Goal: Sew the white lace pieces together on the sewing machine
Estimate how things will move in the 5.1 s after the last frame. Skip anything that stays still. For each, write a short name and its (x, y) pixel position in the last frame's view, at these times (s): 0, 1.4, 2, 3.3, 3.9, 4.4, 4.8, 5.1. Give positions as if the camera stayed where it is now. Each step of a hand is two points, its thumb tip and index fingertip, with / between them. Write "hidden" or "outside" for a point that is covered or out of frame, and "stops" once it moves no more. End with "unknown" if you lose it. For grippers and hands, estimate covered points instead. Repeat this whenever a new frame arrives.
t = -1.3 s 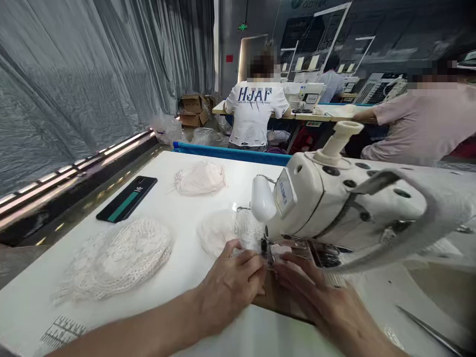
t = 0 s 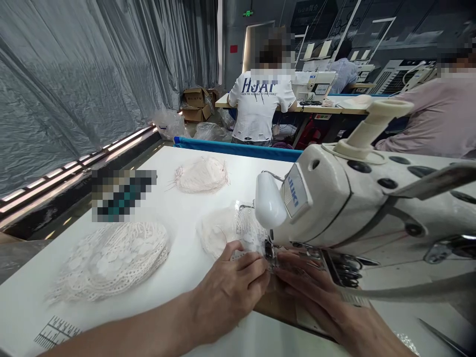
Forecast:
white lace piece with sheer lining: (228, 232) (228, 232) (231, 232) (206, 301) outside hidden hidden hidden
left hand: (262, 276)/(271, 276) (261, 277)/(272, 277) (264, 278)/(268, 278) outside/(202, 314) outside unknown

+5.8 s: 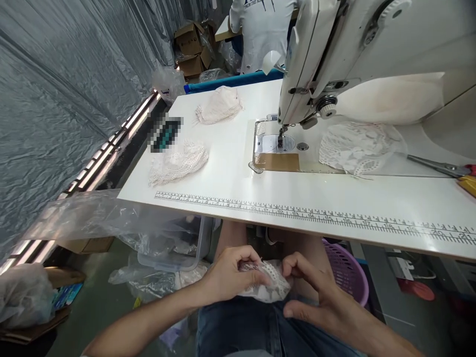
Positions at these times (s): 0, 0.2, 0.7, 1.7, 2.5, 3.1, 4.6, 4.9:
white lace piece with sheer lining: (266, 282) (265, 282) (265, 291) (272, 297) (270, 299) (270, 300) (275, 293) (279, 293)
left hand: (275, 282)/(259, 274) (270, 283)/(250, 273) (273, 303)/(261, 276) (274, 294)/(270, 295) (278, 314)/(270, 281) (275, 303)/(257, 294) (279, 305)/(268, 295) (276, 299)/(274, 293)
right hand: (282, 300)/(282, 279) (281, 294)/(280, 285) (284, 292)/(280, 293) (280, 296)/(288, 309) (281, 299)/(281, 291) (288, 327)/(295, 326) (284, 300)/(295, 315) (289, 303)/(297, 315)

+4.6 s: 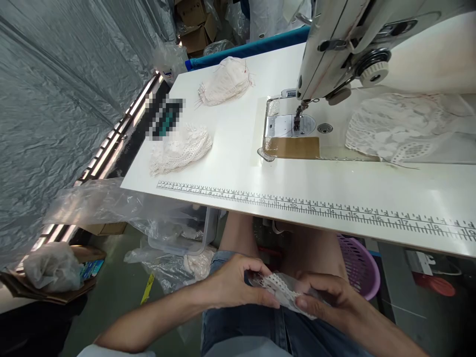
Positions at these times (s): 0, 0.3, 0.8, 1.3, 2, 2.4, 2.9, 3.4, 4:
white lace piece with sheer lining: (283, 291) (287, 291) (288, 291) (285, 291) (269, 276) (274, 279) (271, 283) (253, 164) (270, 141)
left hand: (287, 306)/(274, 292) (283, 298)/(281, 290) (281, 291)/(280, 293) (280, 287)/(282, 293) (269, 304)/(274, 312) (274, 293)/(282, 300) (272, 263)/(272, 264) (288, 146)/(282, 149) (284, 109)/(281, 125)
right hand: (292, 299)/(303, 314) (297, 302)/(306, 314) (289, 305)/(291, 303) (283, 290)/(291, 302) (305, 294)/(294, 299) (300, 292)/(287, 290) (273, 265)/(296, 279) (317, 147)/(305, 156) (317, 145)/(293, 148)

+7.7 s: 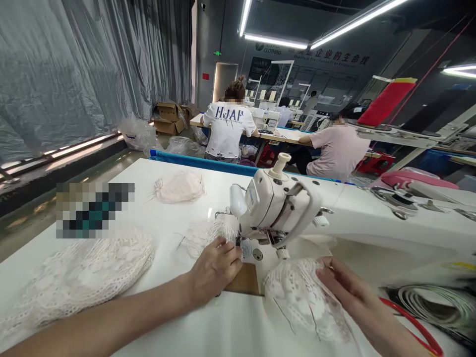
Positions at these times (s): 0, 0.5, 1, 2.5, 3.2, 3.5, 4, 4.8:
white floral lace piece: (305, 297) (286, 282) (264, 258) (249, 252) stops
right hand: (320, 272)/(319, 281) (280, 285)/(270, 289) (268, 261)/(249, 253) (261, 269)/(249, 258) (261, 269)/(247, 255) (261, 267)/(247, 254) (260, 271)/(246, 259) (255, 281)/(242, 266)

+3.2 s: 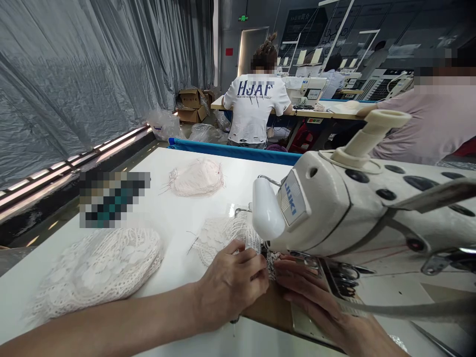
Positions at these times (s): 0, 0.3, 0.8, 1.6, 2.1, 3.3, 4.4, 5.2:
left hand: (267, 271)/(265, 276) (264, 271)/(265, 277) (267, 272)/(264, 277) (269, 275)/(263, 278) (263, 269)/(261, 272) (267, 273)/(264, 278) (268, 275)/(265, 276) (278, 281)/(264, 280)
right hand: (297, 292)/(276, 270) (296, 290)/(276, 270) (295, 293)/(275, 274) (287, 307)/(269, 283) (280, 300)/(266, 281) (294, 291)/(274, 268) (296, 288)/(278, 263) (288, 293)/(276, 270)

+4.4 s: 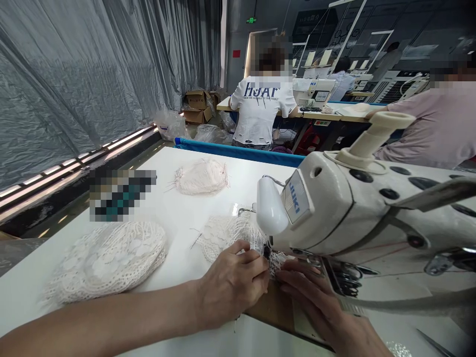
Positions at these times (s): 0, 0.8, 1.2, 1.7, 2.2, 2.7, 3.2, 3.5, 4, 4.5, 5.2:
left hand: (271, 274)/(268, 276) (280, 280)/(266, 279) (280, 283)/(265, 279) (273, 275)/(265, 276) (270, 271)/(267, 271) (267, 275)/(267, 277) (266, 270)/(267, 275) (267, 271)/(266, 276) (272, 275)/(264, 279) (272, 275)/(265, 279) (274, 280)/(265, 280)
right hand: (298, 289)/(280, 263) (290, 294)/(279, 271) (288, 294)/(277, 270) (293, 301)/(272, 283) (289, 304)/(270, 280) (297, 292)/(279, 278) (296, 299)/(275, 277) (298, 301)/(276, 279) (298, 303)/(276, 282) (295, 299)/(274, 278) (300, 306)/(276, 284)

